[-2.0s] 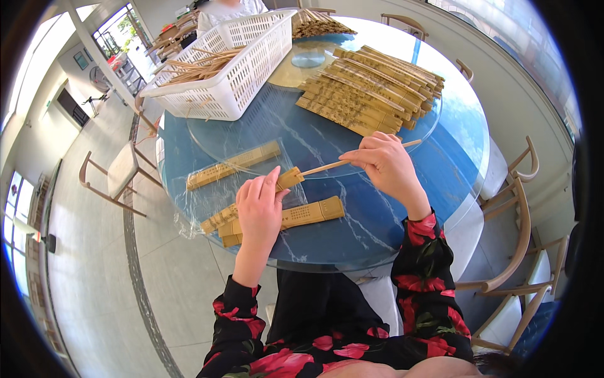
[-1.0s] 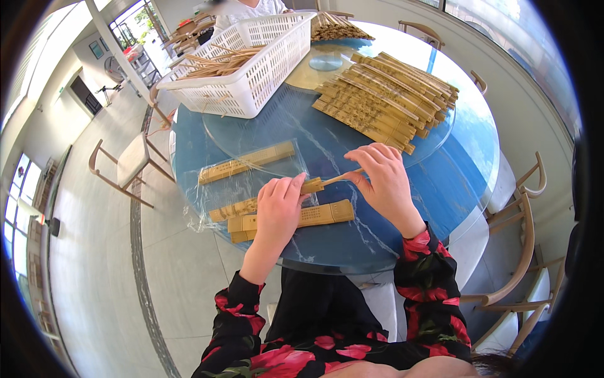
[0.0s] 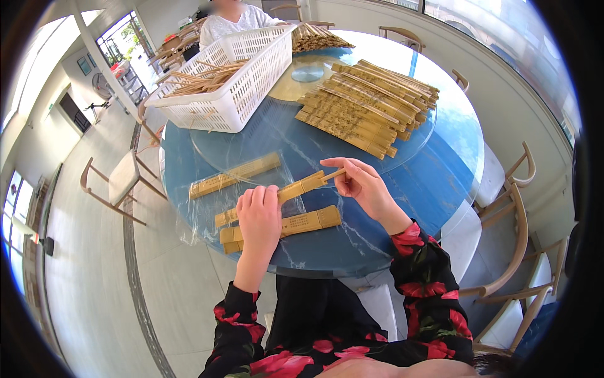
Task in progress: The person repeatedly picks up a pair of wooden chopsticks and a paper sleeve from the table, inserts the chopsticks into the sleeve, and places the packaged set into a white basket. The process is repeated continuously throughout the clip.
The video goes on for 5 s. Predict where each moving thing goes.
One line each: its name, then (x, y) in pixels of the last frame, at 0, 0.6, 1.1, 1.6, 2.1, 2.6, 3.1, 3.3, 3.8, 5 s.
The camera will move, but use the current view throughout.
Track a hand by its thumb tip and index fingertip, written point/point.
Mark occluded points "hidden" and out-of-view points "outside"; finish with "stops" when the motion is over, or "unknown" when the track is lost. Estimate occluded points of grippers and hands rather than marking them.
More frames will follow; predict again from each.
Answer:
printed brown paper sleeve: (272, 198) (277, 201) (275, 206) (276, 202) (355, 97) hidden hidden hidden hidden hidden
left hand: (278, 200)/(274, 186) (283, 204)/(281, 192) (283, 209)/(283, 197) (282, 202)/(281, 187) (291, 201)/(286, 185) (288, 195)/(290, 185) (214, 86)/(213, 86) (218, 82)/(219, 89) (216, 83)/(210, 84) (237, 207)/(235, 203)
right hand: (344, 160)/(322, 163) (327, 181)/(309, 180) (322, 191)/(306, 188) (318, 181)/(306, 184) (405, 111)/(401, 110) (348, 149)/(345, 136) (327, 168)/(320, 159) (323, 175)/(316, 167) (323, 182)/(314, 178) (299, 206)/(292, 196)

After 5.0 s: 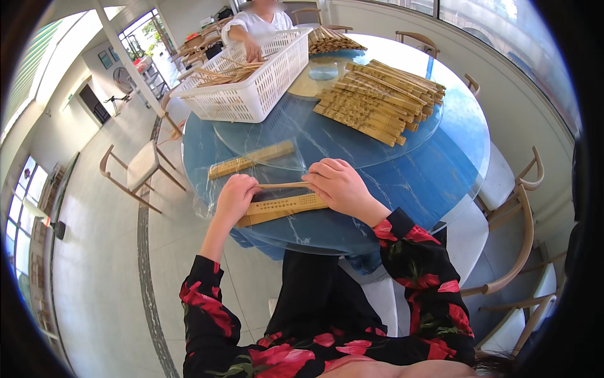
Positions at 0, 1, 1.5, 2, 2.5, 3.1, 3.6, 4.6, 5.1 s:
printed brown paper sleeve: (278, 205) (289, 209) (290, 199) (290, 204) (289, 203) (290, 203) (289, 194) (293, 209) (292, 209)
wooden chopstick: (281, 185) (297, 183) (304, 152) (301, 168) (294, 186) (294, 188) (293, 179) (304, 182) (301, 188)
wooden chopstick: (281, 187) (306, 177) stops
left hand: (255, 189)/(253, 186) (283, 216)/(282, 200) (276, 208)/(273, 191) (276, 212)/(276, 196) (277, 210)/(275, 199) (275, 208)/(274, 200) (287, 199)/(285, 190) (304, 213)/(299, 202) (307, 211)/(303, 199)
right hand: (313, 187)/(307, 177) (313, 188)/(310, 185) (322, 169)/(328, 171) (323, 182)/(328, 179) (321, 204)/(320, 190) (323, 197)/(325, 193) (325, 180)/(324, 177) (327, 193)/(331, 184) (338, 204)/(336, 190)

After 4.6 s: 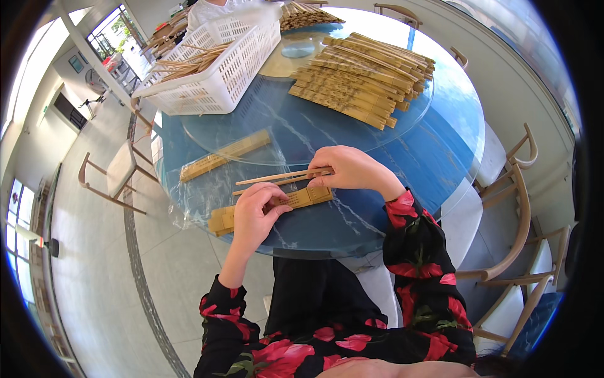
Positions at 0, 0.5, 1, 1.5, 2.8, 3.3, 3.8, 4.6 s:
printed brown paper sleeve: (277, 203) (275, 205) (277, 204) (274, 203) (282, 183) (280, 165) (266, 140) (259, 199)
wooden chopstick: (285, 176) (282, 182) (283, 183) (283, 182) (274, 164) (313, 116) (333, 102) (269, 170)
left hand: (288, 209)/(282, 198) (291, 208)/(286, 194) (290, 206)/(286, 191) (291, 208)/(287, 191) (269, 188)/(271, 189) (241, 190)/(237, 179) (247, 183)/(251, 174) (282, 193)/(277, 188)
right hand: (312, 186)/(315, 175) (325, 197)/(321, 181) (323, 190)/(322, 179) (318, 181)/(317, 176) (306, 180)/(316, 184) (323, 148)/(323, 153) (333, 119)/(325, 130) (303, 192)/(309, 191)

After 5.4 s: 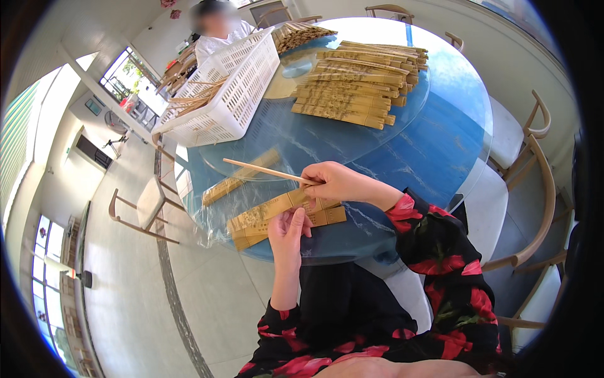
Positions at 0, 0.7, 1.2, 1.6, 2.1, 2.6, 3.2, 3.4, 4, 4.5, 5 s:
printed brown paper sleeve: (274, 208) (266, 215) (262, 215) (263, 213) (266, 213) (261, 211) (263, 212) (261, 212) (235, 207) (240, 182) (224, 204)
wooden chopstick: (273, 172) (277, 179) (276, 178) (277, 179) (278, 181) (324, 177) (327, 188) (325, 187) (296, 194) (323, 206) (295, 196)
left hand: (301, 210)/(297, 214) (303, 210)/(298, 193) (303, 208)/(298, 194) (305, 209)/(299, 194) (302, 209)/(300, 196) (296, 204)/(292, 193) (298, 206)/(296, 194) (296, 203)/(294, 194) (287, 201)/(290, 201) (269, 192)/(274, 175) (253, 204)/(251, 190)
right hand: (307, 192)/(305, 193) (310, 196)/(311, 196) (303, 196)/(308, 198) (304, 199)/(308, 200) (306, 199)/(312, 199) (360, 161)/(349, 164) (360, 168)/(355, 173) (356, 171)/(351, 174) (321, 198)/(306, 193) (313, 199)/(299, 200) (316, 196)/(313, 199)

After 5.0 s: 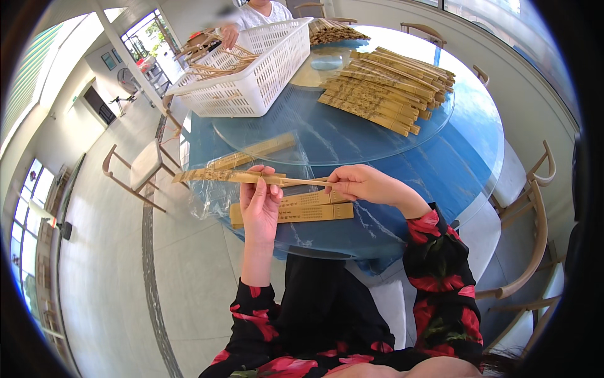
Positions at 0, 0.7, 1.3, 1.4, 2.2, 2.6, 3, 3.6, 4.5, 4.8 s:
printed brown paper sleeve: (231, 176) (258, 182) (239, 186) (240, 187) (232, 190) (234, 188) (238, 187) (240, 192) (252, 195) (240, 198)
wooden chopstick: hidden hidden hidden hidden (318, 170) (384, 143) (363, 166) (356, 166) (357, 179) (332, 161)
left hand: (261, 182)/(262, 167) (289, 188)/(292, 175) (279, 183)/(281, 168) (275, 183)/(280, 168) (261, 183)/(269, 169) (268, 183)/(277, 171) (269, 183)/(279, 169) (267, 184)/(282, 165) (291, 192)/(312, 193) (268, 189)/(289, 194)
right hand: (329, 187)/(323, 190) (327, 190)/(323, 182) (331, 178)/(332, 172) (334, 181)/(334, 178) (354, 170)/(347, 166) (374, 142)/(371, 138) (353, 166)/(347, 169) (357, 160)/(345, 164) (333, 183)/(316, 176) (385, 129)/(362, 143)

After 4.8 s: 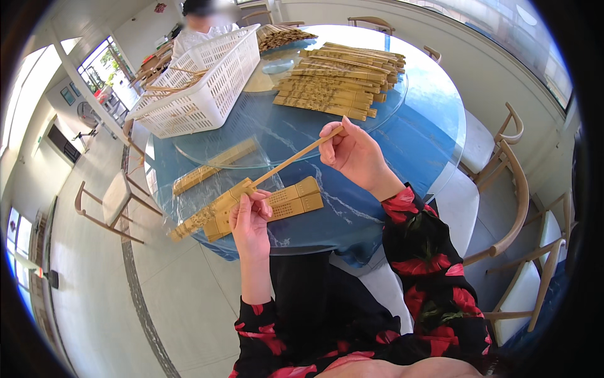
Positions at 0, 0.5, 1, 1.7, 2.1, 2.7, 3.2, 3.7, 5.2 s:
printed brown paper sleeve: (212, 210) (236, 194) (230, 185) (237, 194) (239, 195) (234, 192) (321, 88) (315, 89) hidden
wooden chopstick: (296, 157) (292, 189) hidden hidden hidden hidden hidden hidden hidden
left hand: (239, 197)/(260, 198) (253, 198)/(264, 207) (280, 201)/(291, 209) (235, 194)/(244, 185) (236, 193)/(243, 187) (258, 190)/(266, 178) (286, 187)/(287, 175) (295, 198)/(294, 191) (192, 90)/(191, 92)
right hand: (345, 116)/(324, 134) (301, 185)/(288, 177) (292, 201)/(295, 193) (299, 208)/(298, 212) (298, 208)/(299, 213) (293, 193)/(288, 188) (345, 102)/(344, 87) (328, 117)/(321, 104) (292, 172)/(282, 167)

